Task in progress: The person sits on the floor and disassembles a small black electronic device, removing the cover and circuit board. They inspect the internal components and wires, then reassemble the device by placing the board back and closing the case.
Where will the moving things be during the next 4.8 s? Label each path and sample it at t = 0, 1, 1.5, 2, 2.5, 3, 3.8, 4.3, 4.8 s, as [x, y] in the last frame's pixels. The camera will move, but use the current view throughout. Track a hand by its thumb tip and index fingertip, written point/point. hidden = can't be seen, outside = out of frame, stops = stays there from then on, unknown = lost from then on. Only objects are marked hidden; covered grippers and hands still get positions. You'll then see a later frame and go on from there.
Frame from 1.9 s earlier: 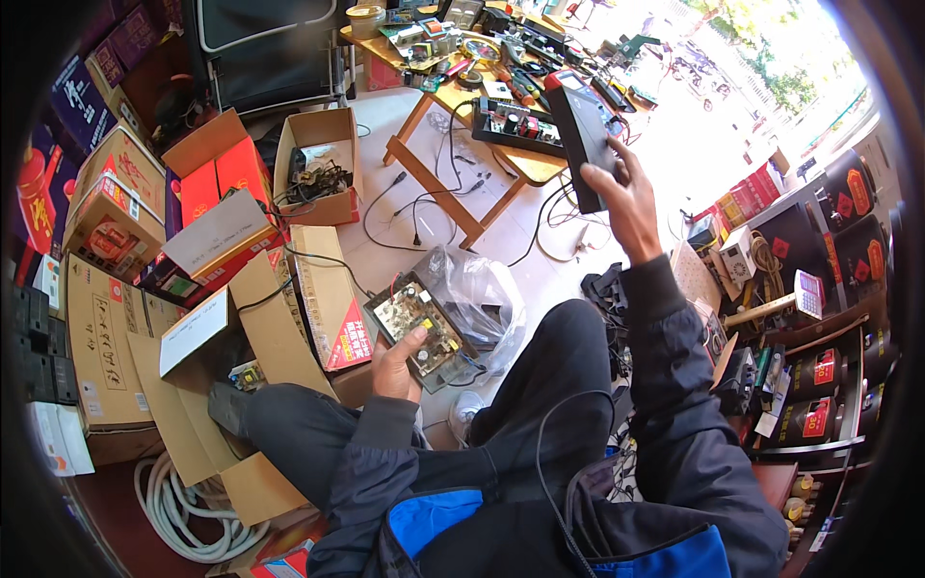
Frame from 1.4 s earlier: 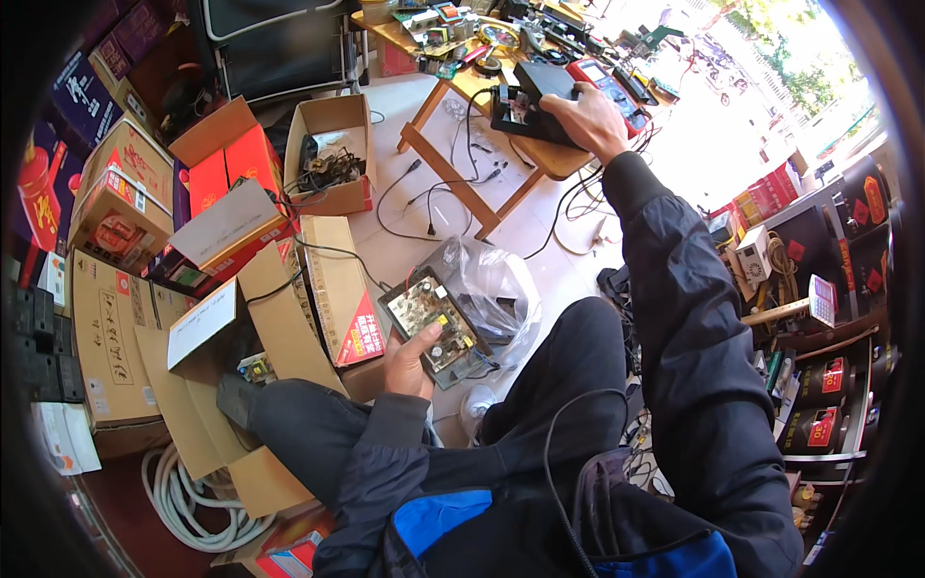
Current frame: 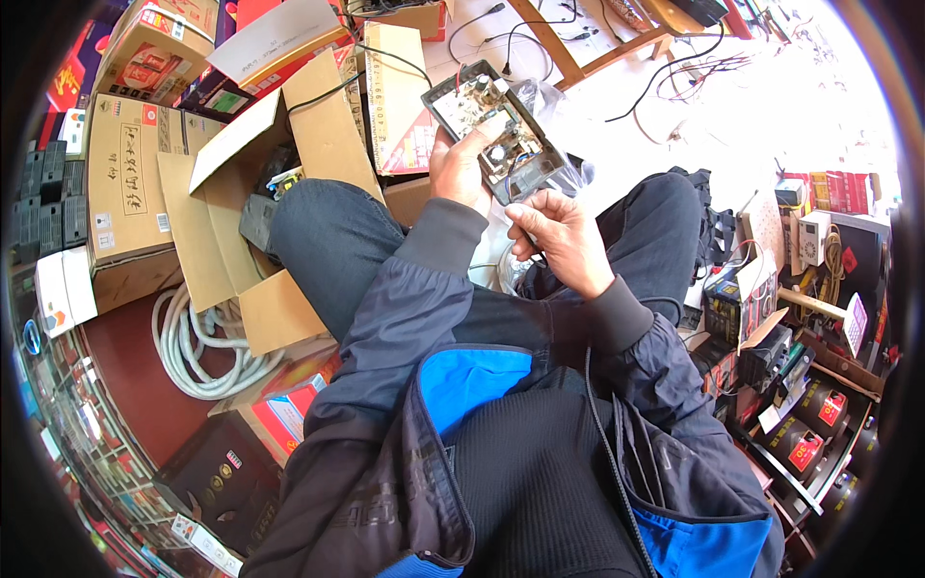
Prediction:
left hand: [494, 122]/[478, 96] [492, 121]/[478, 98] [486, 119]/[470, 95] [488, 119]/[473, 92] [486, 119]/[474, 98] [478, 114]/[484, 103] stops
right hand: [515, 211]/[517, 218] [525, 223]/[520, 220] [551, 260]/[539, 252] [541, 237]/[539, 229] [541, 222]/[539, 213] [541, 212]/[535, 204] [566, 201]/[552, 190] [546, 215]/[537, 208] [543, 223]/[539, 217]

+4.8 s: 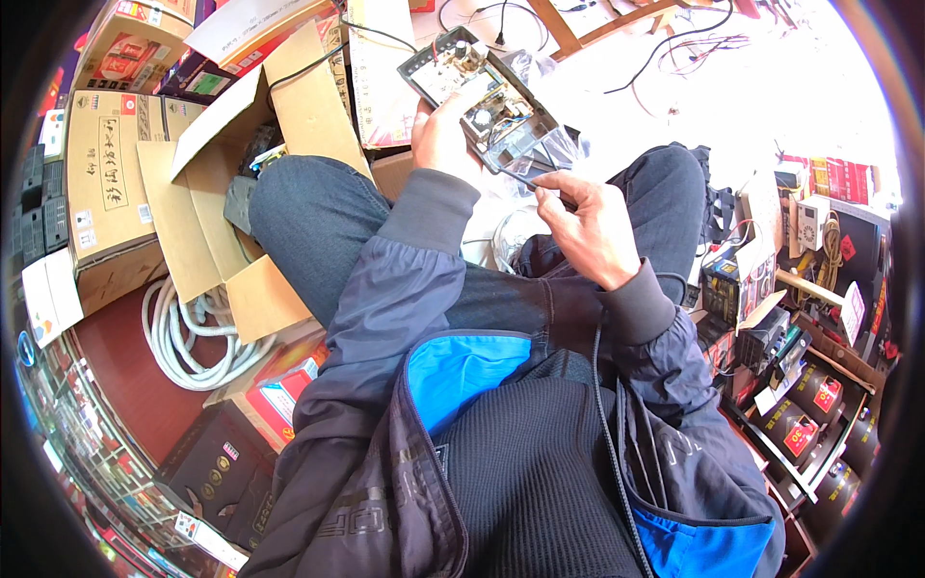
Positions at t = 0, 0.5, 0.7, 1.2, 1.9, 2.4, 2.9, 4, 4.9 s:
left hand: [470, 85]/[468, 69] [475, 86]/[467, 68] [476, 87]/[467, 68] [483, 90]/[466, 66] [491, 95]/[472, 67] stops
right hand: [542, 196]/[536, 190] [553, 202]/[568, 202] [563, 196]/[569, 191] [588, 174]/[566, 120] [526, 175]/[526, 168] [511, 171]/[514, 164] [510, 182]/[513, 172] [526, 179]/[541, 177] [517, 177]/[527, 169]

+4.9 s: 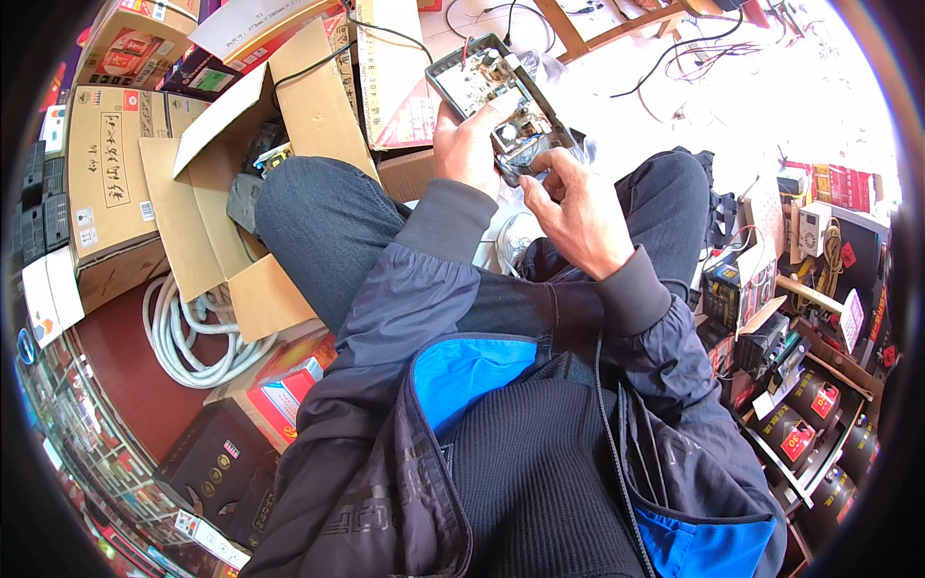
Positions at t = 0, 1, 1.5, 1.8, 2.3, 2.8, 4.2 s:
open black device with circuit board and attached cords: [499, 107] [500, 108] [495, 106] [492, 104] [496, 105] [517, 90] [512, 84]
left hand: [504, 99]/[486, 73] [504, 103]/[488, 75] [498, 96]/[479, 71] [497, 94]/[478, 70] [500, 96]/[483, 71] [520, 136]/[514, 79] [534, 146]/[517, 81]
right hand: [527, 183]/[536, 174] [526, 186]/[531, 168] [527, 181]/[547, 158] [535, 184]/[568, 133] [535, 182]/[573, 125] [548, 172]/[588, 121] [552, 167]/[590, 112]

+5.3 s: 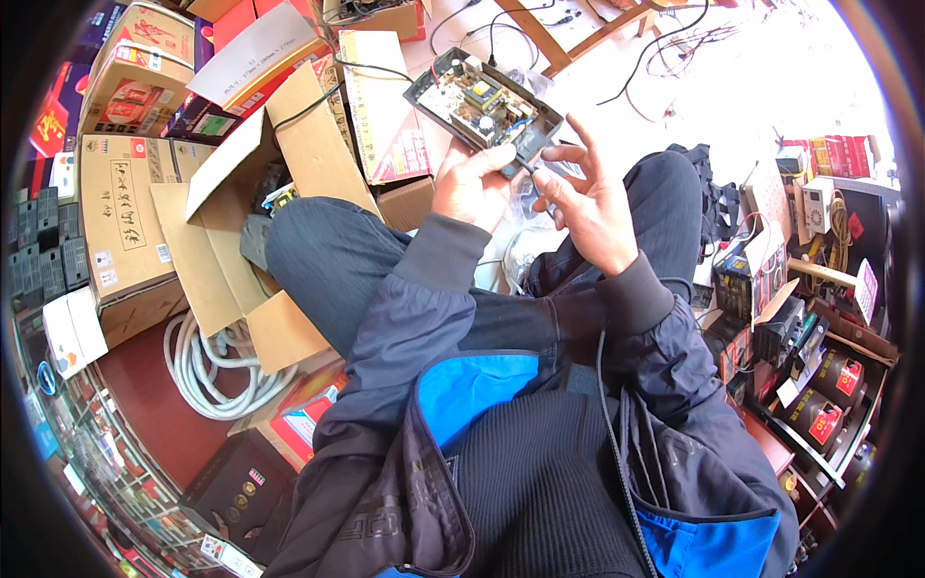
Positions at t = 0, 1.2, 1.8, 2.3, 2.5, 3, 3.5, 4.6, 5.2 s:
left hand: [502, 148]/[500, 112] [480, 126]/[480, 102] [485, 140]/[478, 106] [497, 151]/[501, 133] [498, 148]/[497, 123] [501, 156]/[492, 109] [499, 165]/[489, 118] [501, 162]/[491, 108] [502, 167]/[491, 110]
right hand: [539, 181]/[567, 121] [528, 184]/[530, 174] [520, 197]/[526, 187] [515, 194]/[522, 191] [513, 186]/[515, 190] [516, 181]/[514, 190] [513, 183]/[515, 185] [518, 188]/[519, 188] [518, 193]/[520, 187]

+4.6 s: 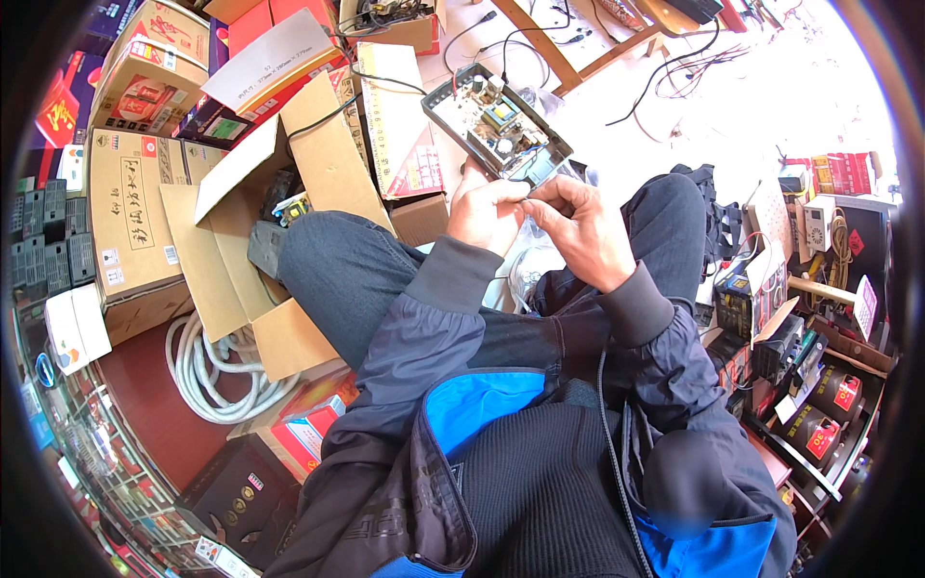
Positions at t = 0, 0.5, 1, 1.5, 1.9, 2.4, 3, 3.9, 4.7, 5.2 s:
open black device with circuit board and attached cords: [496, 126] [496, 123] [499, 126] [501, 128] [500, 122] [475, 105] [299, 31] [402, 108] [524, 159] [552, 200]
left hand: [515, 183]/[507, 129] [516, 188]/[507, 131] [499, 171]/[505, 130] [516, 192]/[509, 135] [515, 193]/[504, 132] [483, 185]/[475, 106] [236, 178]/[280, 52] [368, 241]/[386, 129] [501, 239]/[514, 156] [502, 270]/[538, 192]
right hand: [532, 209]/[532, 210] [532, 215]/[533, 209] [537, 215]/[535, 207] [536, 217]/[535, 209] [558, 209]/[560, 201] [628, 178]/[627, 177] [572, 161]/[570, 152] [682, 160]/[658, 140] [611, 141]/[593, 124] [589, 86]/[555, 84]

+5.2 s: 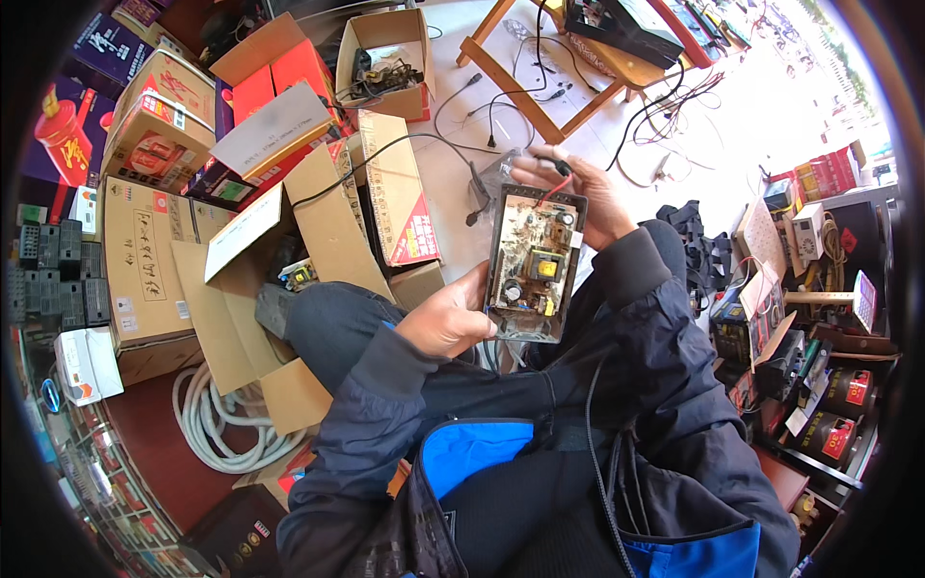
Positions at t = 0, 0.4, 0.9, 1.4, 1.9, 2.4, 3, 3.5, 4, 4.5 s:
open black device with circuit board and attached cords: [535, 263] [528, 258] [528, 257] [530, 260] [532, 263] [537, 266] [536, 266] [534, 265] [535, 242] [534, 253]
left hand: [491, 331]/[521, 256] [496, 326]/[523, 253] [497, 326]/[524, 253] [498, 329]/[527, 254] [496, 334]/[528, 256] [496, 337]/[530, 260] [498, 336]/[527, 257] [497, 336]/[527, 257] [495, 315]/[526, 226] [521, 241]/[551, 222]
right hand: [563, 151]/[533, 151] [556, 165]/[544, 141] [549, 173]/[541, 149] [545, 172]/[539, 147] [563, 185]/[548, 172] [580, 192]/[567, 178] [578, 196]/[564, 177] [574, 193]/[560, 174] [564, 157]/[551, 142] [560, 168]/[549, 157]

